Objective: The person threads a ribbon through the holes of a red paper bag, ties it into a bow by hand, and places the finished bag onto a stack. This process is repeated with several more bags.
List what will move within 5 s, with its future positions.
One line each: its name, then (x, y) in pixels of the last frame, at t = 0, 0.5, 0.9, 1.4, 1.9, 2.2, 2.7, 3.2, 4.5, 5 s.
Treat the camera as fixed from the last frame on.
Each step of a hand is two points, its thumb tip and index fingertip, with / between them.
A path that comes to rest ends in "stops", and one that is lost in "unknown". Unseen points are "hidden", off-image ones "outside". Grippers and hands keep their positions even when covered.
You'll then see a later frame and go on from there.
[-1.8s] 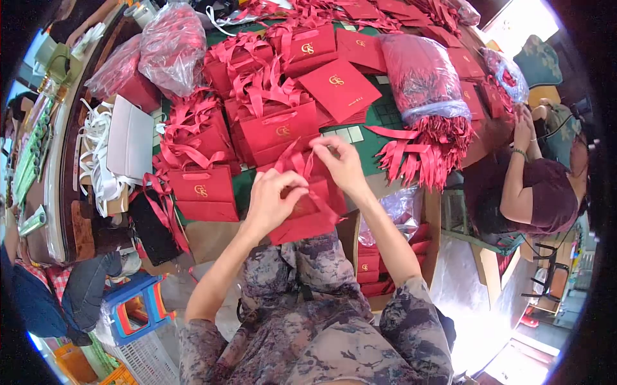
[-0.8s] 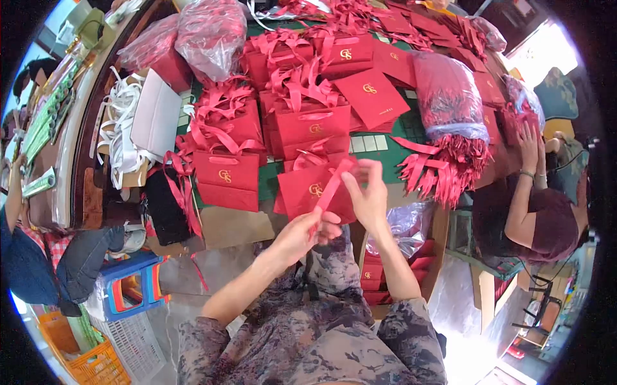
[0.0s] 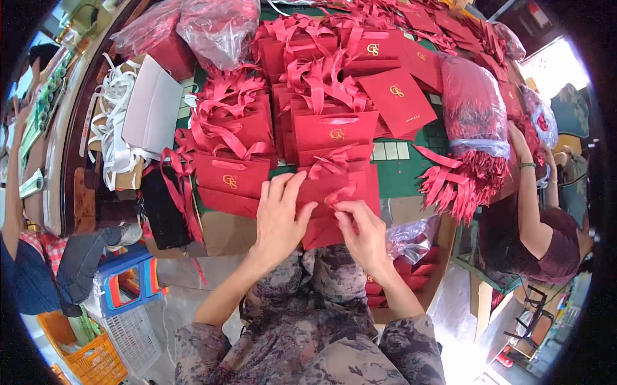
red paper bag with gold logo: (318, 210) (321, 215) (322, 215) (323, 217) (323, 211) (330, 219) (344, 230) (344, 231) (343, 233) (343, 224)
red satin ribbon: (338, 196) (333, 207) (333, 208) (334, 210) (336, 201) (339, 197) (344, 211) (341, 188) (348, 170) (354, 184)
left hand: (311, 202)/(304, 178) (309, 199)/(312, 186) (307, 194)/(312, 189) (307, 195)/(309, 191) (313, 198)/(316, 190) (324, 208)/(320, 199) (329, 228)/(341, 220) (331, 214)/(333, 209) (328, 214)/(332, 208) (334, 227)/(313, 196)
right hand: (337, 215)/(340, 206) (320, 201)/(328, 200) (320, 201)/(328, 201) (320, 202)/(328, 203) (326, 202)/(332, 199) (343, 209)/(346, 200) (338, 213)/(341, 207) (349, 174)/(353, 174) (337, 190)/(341, 184) (362, 176)/(364, 173)

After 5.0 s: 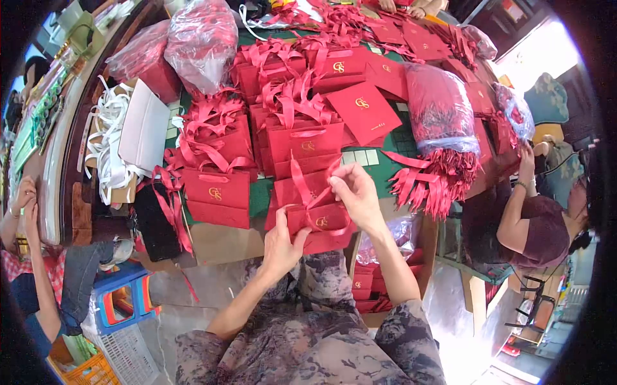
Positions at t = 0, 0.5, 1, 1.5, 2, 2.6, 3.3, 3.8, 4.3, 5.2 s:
red paper bag with gold logo: (319, 226) (315, 203) (301, 153) stops
red paper bag with gold logo: (301, 192) (307, 201) (313, 209) (329, 215) (320, 216) (307, 222) (308, 227) (304, 231) (306, 228) (318, 237)
red satin ribbon: (326, 190) (318, 142) (303, 119) (303, 119) (303, 119) hidden hidden hidden hidden hidden
red satin ribbon: hidden hidden hidden hidden hidden (407, 173) (381, 201) (378, 229) (378, 225) (355, 246)
left hand: (310, 230)/(289, 202) (296, 194)/(284, 176) (282, 158)/(269, 149) (285, 160)/(265, 135) (319, 207)/(319, 188) (309, 208)/(304, 187) (304, 207)/(298, 191) (302, 212)/(302, 200) (303, 212)/(306, 203) (322, 226)/(317, 217)
right hand: (331, 181)/(333, 178) (355, 139)/(354, 128) (330, 200)/(344, 189) (355, 211)/(363, 210) (343, 210)/(348, 202) (391, 184)/(394, 181) (336, 224)/(331, 214) (320, 214)/(322, 208) (318, 215)/(322, 209) (329, 209)/(326, 205)

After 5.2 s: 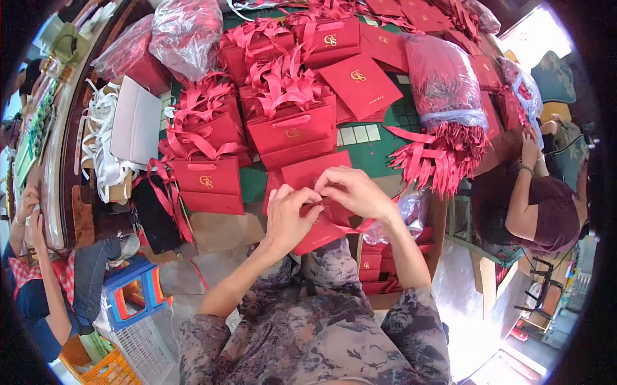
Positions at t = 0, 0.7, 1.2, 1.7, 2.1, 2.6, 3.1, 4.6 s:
red paper bag with gold logo: (316, 219) (309, 222) (307, 204) (300, 205) (300, 205) (300, 205) (298, 205) (306, 216)
red satin ribbon: (355, 229) (330, 222) (329, 197) (327, 195) (323, 207) (322, 196) (324, 191) (334, 198)
left hand: (321, 208)/(315, 199) (316, 212)/(316, 207) (306, 181)/(302, 172) (327, 242)/(324, 226) (307, 234)/(319, 239) (308, 232)/(321, 235) (277, 199)/(272, 176) (289, 217)/(295, 209)
right hand: (326, 190)/(323, 186) (327, 204)/(322, 201) (343, 189)/(350, 180) (332, 217)/(338, 222) (340, 221)/(347, 215) (311, 251)/(307, 244) (302, 206)/(301, 198) (300, 216)/(309, 212)

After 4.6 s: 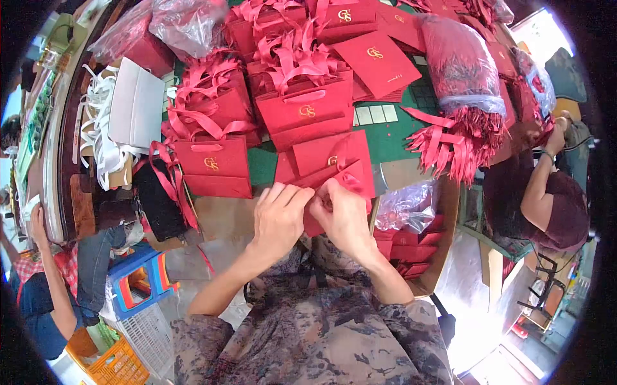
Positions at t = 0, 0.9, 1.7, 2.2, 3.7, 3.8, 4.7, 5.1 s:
red paper bag with gold logo: (320, 200) (326, 201) (332, 209) (337, 214) (339, 212) (335, 211) (308, 211) (297, 219)
red satin ribbon: (350, 181) (344, 171) (337, 177) (351, 170) (362, 149) (358, 142) (316, 135) (292, 141)
red satin ribbon: hidden hidden hidden hidden hidden hidden (433, 134) (388, 176)
left hand: (302, 201)/(308, 193) (306, 199)/(307, 191) (313, 198)/(314, 193) (319, 174)/(314, 168) (324, 211)/(317, 163) (321, 210)/(315, 166) (286, 201)/(268, 166) (274, 202)/(265, 174)
right hand: (314, 201)/(323, 196) (326, 197)/(329, 190) (322, 185)/(323, 182) (349, 149)/(348, 147) (371, 134)/(366, 135) (369, 124)/(366, 125) (408, 142)/(410, 137) (304, 253)/(310, 216)

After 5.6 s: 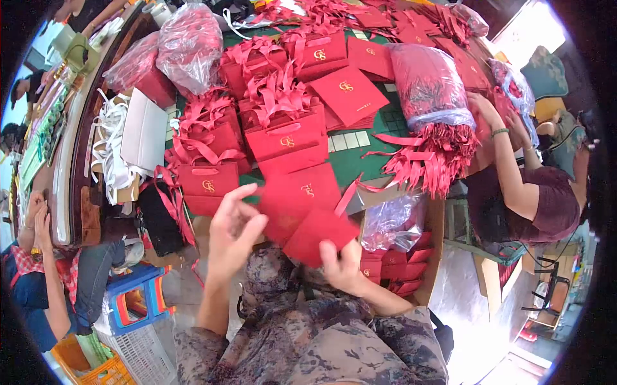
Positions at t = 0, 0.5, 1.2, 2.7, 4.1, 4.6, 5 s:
red paper bag with gold logo: (308, 226) (308, 213) (308, 213) (306, 221) (299, 222) (291, 222) (298, 220)
red satin ribbon: (274, 170) (274, 175) (274, 177) (283, 186) (281, 179) (280, 178) (283, 174)
red satin ribbon: (349, 194) (358, 205) (349, 186) (327, 231) (350, 209) (346, 198) (340, 197)
left hand: (263, 218)/(252, 186) (300, 217)/(290, 188) (301, 209)/(298, 189) (307, 221)/(310, 215) (277, 220)/(271, 202) (276, 214)/(271, 205) (274, 209)/(274, 204)
right hand: (310, 246)/(310, 226) (370, 226)/(366, 219) (314, 198)/(316, 192) (320, 207)/(315, 202) (376, 180)/(372, 175) (295, 216)/(291, 207) (294, 223)/(294, 215)

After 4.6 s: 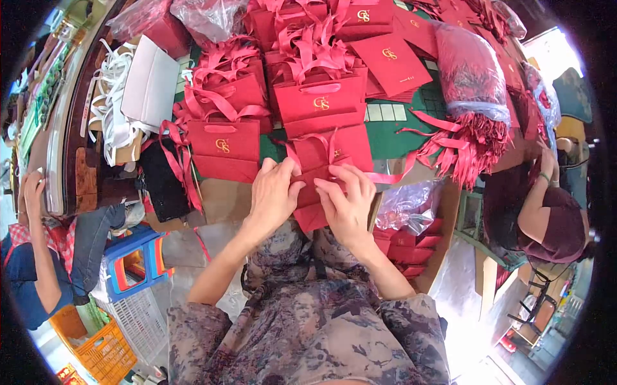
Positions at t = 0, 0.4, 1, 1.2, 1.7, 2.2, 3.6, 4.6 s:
red paper bag with gold logo: (316, 195) (324, 194) (325, 196) (326, 190) (329, 183) (330, 191) (341, 199) (342, 193)
red satin ribbon: (308, 143) (312, 140) (310, 140) (312, 139) (314, 136) (313, 142) (346, 144) (346, 134)
red satin ribbon: (384, 177) (375, 174) (375, 173) (377, 172) (379, 173) (343, 166) (362, 198) (357, 184)
left hand: (298, 184)/(294, 173) (297, 178)/(297, 172) (298, 181)/(301, 176) (303, 188)/(309, 173) (304, 187)/(310, 175) (311, 187)/(310, 178) (324, 157)/(321, 152) (342, 165)/(337, 146)
right hand: (323, 190)/(321, 179) (319, 197)/(320, 188) (316, 190)/(318, 186) (318, 186)/(322, 182) (318, 184)/(321, 182) (337, 176)/(337, 170) (369, 139)/(377, 143) (353, 146)/(352, 144)

